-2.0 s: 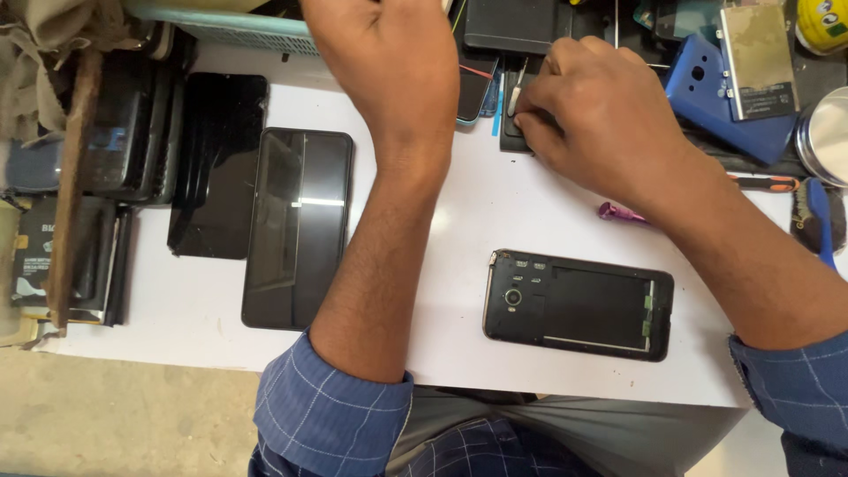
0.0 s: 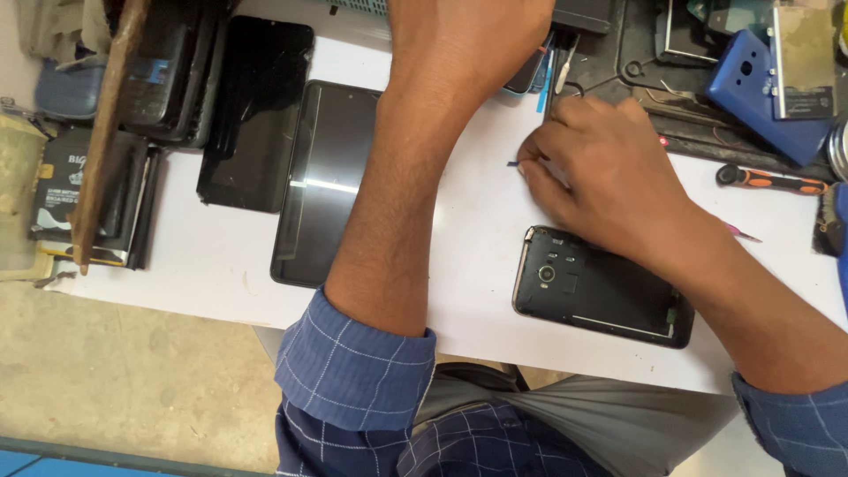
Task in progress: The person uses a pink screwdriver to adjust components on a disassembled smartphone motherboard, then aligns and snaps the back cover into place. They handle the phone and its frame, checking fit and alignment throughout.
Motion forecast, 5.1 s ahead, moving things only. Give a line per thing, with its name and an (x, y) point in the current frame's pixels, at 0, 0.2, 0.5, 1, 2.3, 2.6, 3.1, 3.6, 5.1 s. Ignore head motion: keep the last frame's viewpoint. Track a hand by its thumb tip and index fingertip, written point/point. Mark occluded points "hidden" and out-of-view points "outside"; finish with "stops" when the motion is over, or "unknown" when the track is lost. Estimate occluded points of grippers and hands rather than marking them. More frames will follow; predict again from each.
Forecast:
black phone back frame with rose-gold rim: (602, 289) (602, 289) (602, 289) (602, 289) (601, 293) (598, 297) (630, 316) (633, 328) (637, 334)
smartphone body with screen and motherboard: (607, 290) (607, 290) (607, 290) (607, 290) (606, 294) (603, 298) (633, 311) (635, 322) (640, 319)
small dark blue button strip: (514, 164) (569, 178) (625, 198) (626, 184) (484, 164) stops
right hand: (528, 170)/(532, 161) (583, 192)/(587, 181) (645, 209)/(643, 196) (658, 194)/(662, 185) (638, 354)/(674, 267) (639, 355)/(672, 262) (690, 332)/(701, 300) (689, 338)/(697, 311) (711, 250)/(701, 217)

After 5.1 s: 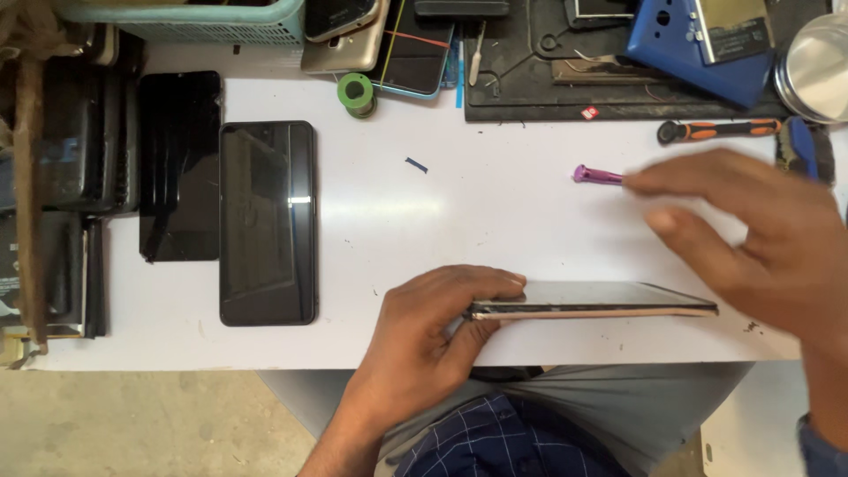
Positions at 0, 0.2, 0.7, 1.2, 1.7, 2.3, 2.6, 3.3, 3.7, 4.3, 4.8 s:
black phone back frame with rose-gold rim: (591, 313) (589, 313) (586, 314) (583, 307) (552, 254) (602, 253) (603, 263) (604, 269) (603, 273) (608, 273) (593, 266)
smartphone body with screen and motherboard: (591, 297) (587, 295) (577, 286) (573, 283) (555, 251) (599, 248) (601, 257) (601, 263) (601, 267) (606, 268) (593, 262)
tiny metallic side button: hidden hidden hidden hidden hidden (639, 340) (626, 325) (620, 316) (622, 319) (626, 324) (660, 306)
left hand: (497, 321)/(515, 290) (492, 324)/(513, 288) (471, 323)/(508, 289) (471, 328)/(504, 284) (497, 275)/(483, 233) (514, 309)/(532, 260) (520, 318)/(536, 268) (526, 319)/(540, 269) (524, 321)/(533, 271) (529, 321)/(535, 271) (524, 320)/(513, 257)
right hand: (650, 214)/(637, 180) (580, 127)/(567, 95) (498, 79)/(493, 70) (494, 74)/(500, 64) (745, 256)/(729, 268) (653, 349)/(646, 329) (637, 341)/(639, 311) (622, 331)/(635, 299) (620, 334)/(630, 307) (626, 331)/(642, 317) (673, 315)/(688, 313)

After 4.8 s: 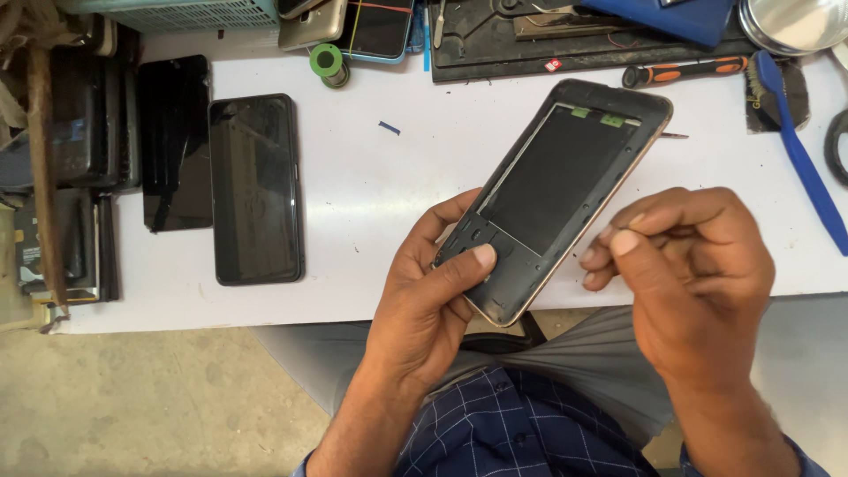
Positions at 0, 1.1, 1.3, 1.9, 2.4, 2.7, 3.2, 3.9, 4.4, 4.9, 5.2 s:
black phone back frame with rose-gold rim: (553, 200) (508, 213) (509, 210) (516, 213) (519, 211) (519, 209) (516, 198) stops
smartphone body with screen and motherboard: (553, 196) (512, 213) (513, 210) (518, 213) (521, 211) (522, 209) (519, 198) stops
left hand: (487, 253)/(482, 202) (461, 225)/(437, 174) (463, 222)/(430, 167) (456, 264)/(431, 171) (453, 265)/(436, 175) (441, 263)/(437, 149) (440, 236)/(422, 202) (451, 217)/(424, 209) stops
right hand: (627, 236)/(638, 232) (568, 258)/(607, 150) (545, 275)/(573, 149) (542, 273)/(569, 149) (543, 269)/(577, 148) (549, 264)/(581, 145) (541, 262)/(576, 144) stops

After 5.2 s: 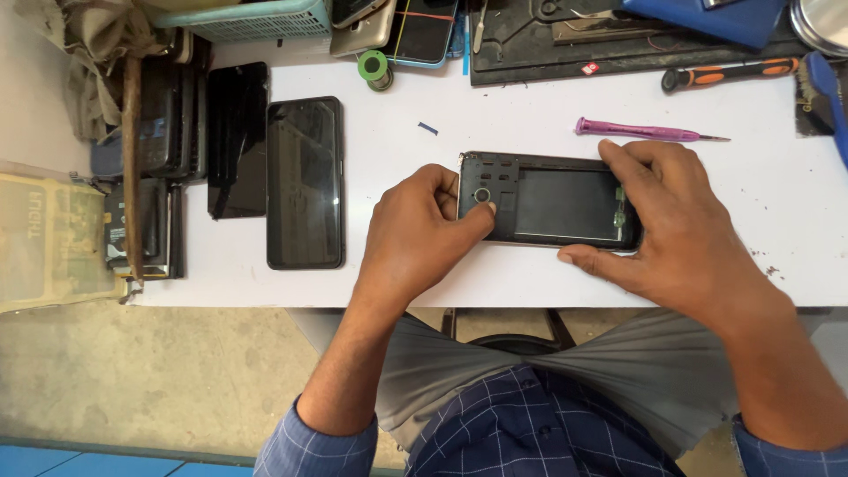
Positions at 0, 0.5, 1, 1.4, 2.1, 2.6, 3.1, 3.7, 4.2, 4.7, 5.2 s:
black phone back frame with rose-gold rim: (549, 200) (561, 187) (568, 170) (574, 172) (525, 218) (510, 255) (528, 273) (567, 295) (571, 301) (571, 306) (557, 301)
left hand: (485, 212)/(460, 211) (493, 210)/(468, 137) (523, 182)/(535, 173) (499, 181)/(520, 175) (562, 267)/(534, 170) (557, 341)/(549, 209) (571, 379)/(565, 223) (633, 425)/(593, 236) (630, 429)/(603, 264) (613, 431)/(598, 280) (614, 428)/(582, 284)
right hand: (567, 264)/(609, 151) (594, 260)/(619, 142) (582, 258)/(682, 136) (680, 220)/(702, 170) (555, 312)/(575, 281) (675, 272)/(667, 236) (659, 286)/(643, 269) (599, 272)/(603, 264) (595, 274)/(599, 271) (591, 275)/(603, 282) (581, 273)/(586, 282)

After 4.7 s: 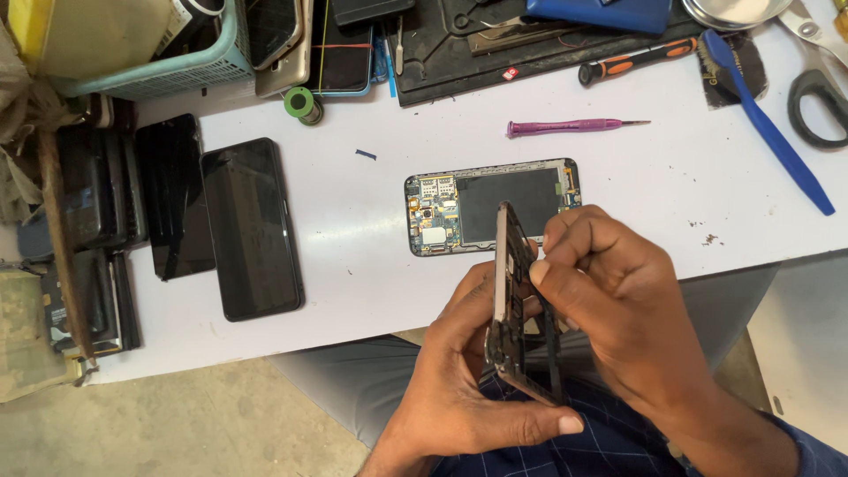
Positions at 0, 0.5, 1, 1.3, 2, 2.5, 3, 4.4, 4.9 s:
black phone back frame with rose-gold rim: (526, 310) (512, 307) (520, 308) (525, 303) (528, 306) (512, 313) (499, 298) (519, 317) (518, 341)
left hand: (581, 431)/(550, 278) (579, 428)/(537, 284) (582, 427)/(520, 276) (585, 417)/(524, 278) (583, 407)/(523, 278) (548, 411)/(534, 282) (446, 340)/(519, 301) (542, 322)/(553, 330) (528, 319)/(544, 337)
right hand: (545, 273)/(556, 279) (535, 273)/(542, 281) (541, 275)/(536, 269) (539, 270)/(535, 270) (538, 268)/(536, 259) (564, 262)/(544, 244) (594, 197)/(561, 201) (540, 242)/(528, 193) (520, 241)/(512, 209)

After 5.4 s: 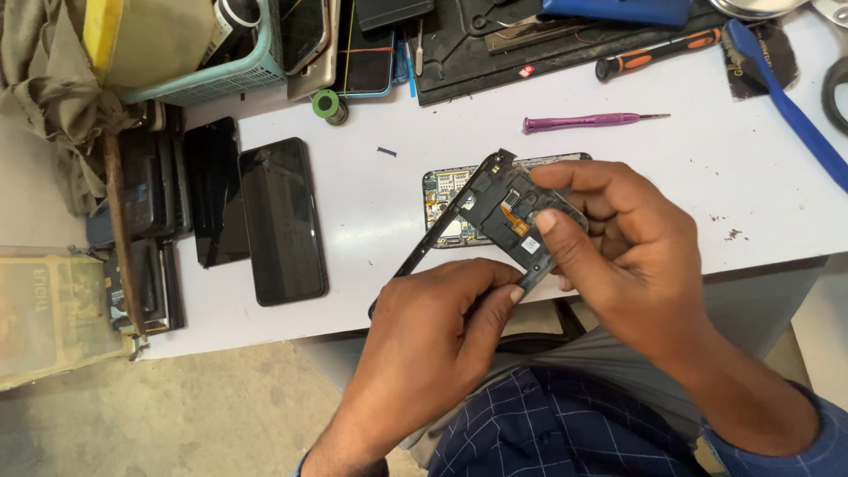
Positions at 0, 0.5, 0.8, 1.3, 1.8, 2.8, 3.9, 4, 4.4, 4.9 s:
black phone back frame with rose-gold rim: (466, 252) (465, 249) (489, 221) (474, 236) (466, 247) (377, 258) (444, 241) (445, 240) (453, 233) (452, 227)
smartphone body with screen and motherboard: (457, 205) (457, 205) (457, 205) (457, 205) (457, 205) (513, 196) (490, 201) (487, 201) (472, 204) (461, 223)
left hand: (512, 296)/(511, 292) (500, 274)/(505, 264) (458, 276)/(435, 248) (383, 240)/(429, 257) (411, 255)/(507, 280) (349, 277)/(425, 243) (452, 255)/(472, 234) (452, 256)/(472, 234) (467, 249)/(473, 229) (469, 242)/(475, 228)
right hand: (545, 219)/(539, 176) (538, 210)/(542, 159) (556, 172)/(554, 140) (520, 153)/(510, 135) (500, 159)/(487, 136) (525, 222)/(542, 156) (511, 197)/(518, 197) (507, 200)/(515, 199) (484, 225)/(496, 216) (483, 237)/(469, 223)

